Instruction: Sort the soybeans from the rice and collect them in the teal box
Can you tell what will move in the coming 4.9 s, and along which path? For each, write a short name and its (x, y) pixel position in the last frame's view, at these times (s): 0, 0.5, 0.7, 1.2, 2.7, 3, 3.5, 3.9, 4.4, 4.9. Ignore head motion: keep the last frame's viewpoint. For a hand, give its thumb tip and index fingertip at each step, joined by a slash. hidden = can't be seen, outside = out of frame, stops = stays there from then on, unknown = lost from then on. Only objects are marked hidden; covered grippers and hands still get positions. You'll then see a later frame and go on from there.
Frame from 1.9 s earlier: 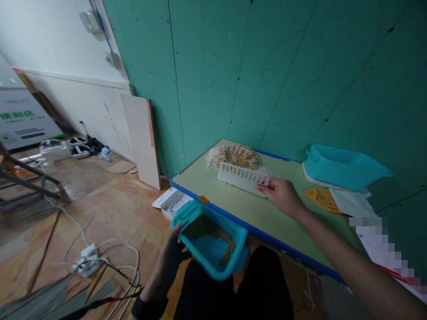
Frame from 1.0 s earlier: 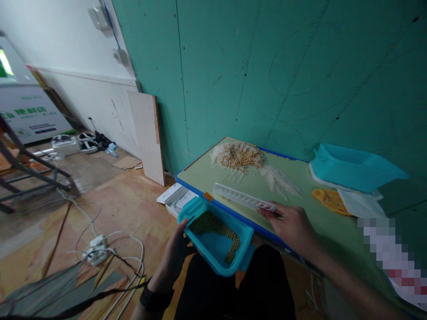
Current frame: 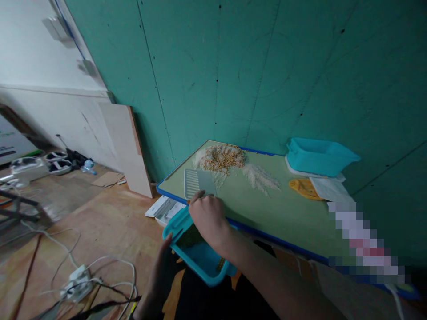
white slotted plastic scraper: (199, 185) (214, 186) (220, 188) (236, 182) (267, 177) (266, 174) (248, 166) (254, 194) (250, 172) (237, 168)
left hand: (179, 234)/(184, 230) (174, 233)/(184, 229) (174, 234)/(185, 231) (174, 233)/(184, 232) (176, 242)/(178, 237) unknown
right hand: (201, 202)/(201, 192) (212, 204)/(210, 204) (221, 205)/(218, 205) (245, 199)/(242, 192) (282, 185)/(280, 189) (279, 180)/(282, 188) (259, 174)/(260, 178) (271, 203)/(263, 200) (262, 180)/(264, 185) (247, 174)/(248, 178)

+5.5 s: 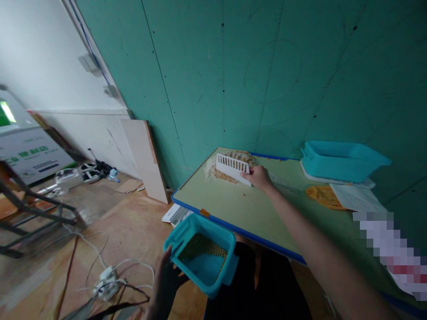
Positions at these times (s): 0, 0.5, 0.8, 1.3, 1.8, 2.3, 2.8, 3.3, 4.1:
white slotted plastic scraper: (234, 169) (230, 169) (230, 170) (224, 170) (222, 172) (225, 172) (223, 173) (226, 175) (186, 197)
left hand: (173, 246)/(179, 244) (167, 255)/(167, 240) (171, 260)/(171, 241) (170, 257)/(174, 240) unknown
right hand: (241, 174)/(242, 173) (240, 174)/(242, 179) (240, 173)/(241, 177) (234, 173)/(234, 174) (233, 174)/(233, 175) (236, 174)/(235, 174) (234, 174)/(233, 175) (236, 175)/(235, 176) (199, 209)/(196, 201)

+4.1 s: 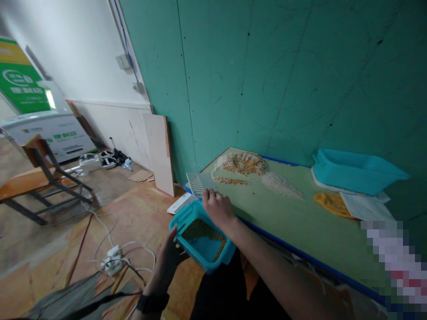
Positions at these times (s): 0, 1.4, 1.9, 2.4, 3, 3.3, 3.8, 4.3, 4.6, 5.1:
white slotted plastic scraper: (197, 186) (227, 176) (229, 169) (225, 172) (223, 173) (222, 174) (220, 175) (217, 178) (215, 180) (213, 182)
left hand: (177, 230)/(179, 224) (182, 227)/(190, 229) (181, 228)/(188, 229) (183, 228)/(192, 229) stops
right hand: (208, 197)/(206, 191) (238, 190)/(237, 193) (238, 171)/(240, 176) (234, 174)/(235, 176) unknown

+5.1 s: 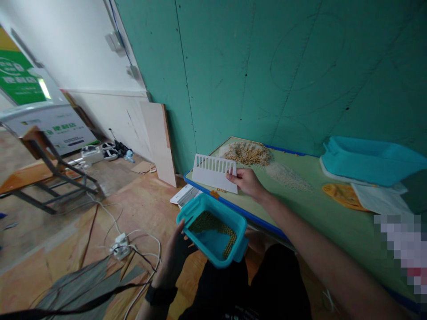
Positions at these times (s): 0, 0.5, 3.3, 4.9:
white slotted plastic scraper: (215, 173) (214, 173) (215, 172) (232, 163)
right hand: (225, 177)/(224, 179) (224, 177)/(223, 179) (224, 180)/(223, 177) (241, 166)/(241, 164)

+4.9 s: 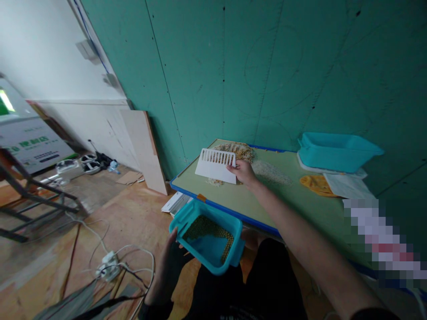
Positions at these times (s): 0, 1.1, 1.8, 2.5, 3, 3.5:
white slotted plastic scraper: (217, 165) (209, 172) (205, 176) (203, 179) (201, 181) (203, 183)
right hand: (226, 167)/(226, 166) (218, 173)/(220, 171) (214, 177)/(218, 175) (212, 181)/(214, 177) (212, 184)/(213, 179) (213, 190)/(212, 180)

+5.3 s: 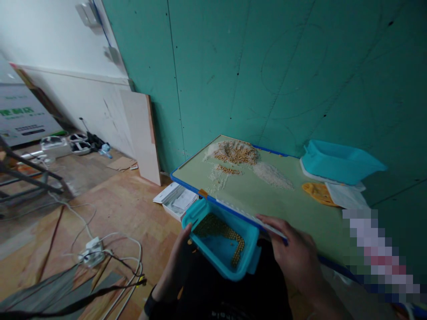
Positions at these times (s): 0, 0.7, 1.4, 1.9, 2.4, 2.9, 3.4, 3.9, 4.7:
white slotted plastic scraper: (246, 218) (235, 192) (236, 200) (232, 204) (243, 198) (237, 195) (235, 201) (237, 205) (225, 213)
right hand: (270, 227)/(258, 219) (252, 198)/(247, 198) (252, 205)/(247, 205) (251, 211)/(244, 210) (258, 205)/(254, 203) (254, 201)/(250, 201) (252, 207)/(247, 207) (257, 212)/(249, 211) (250, 222)/(237, 216)

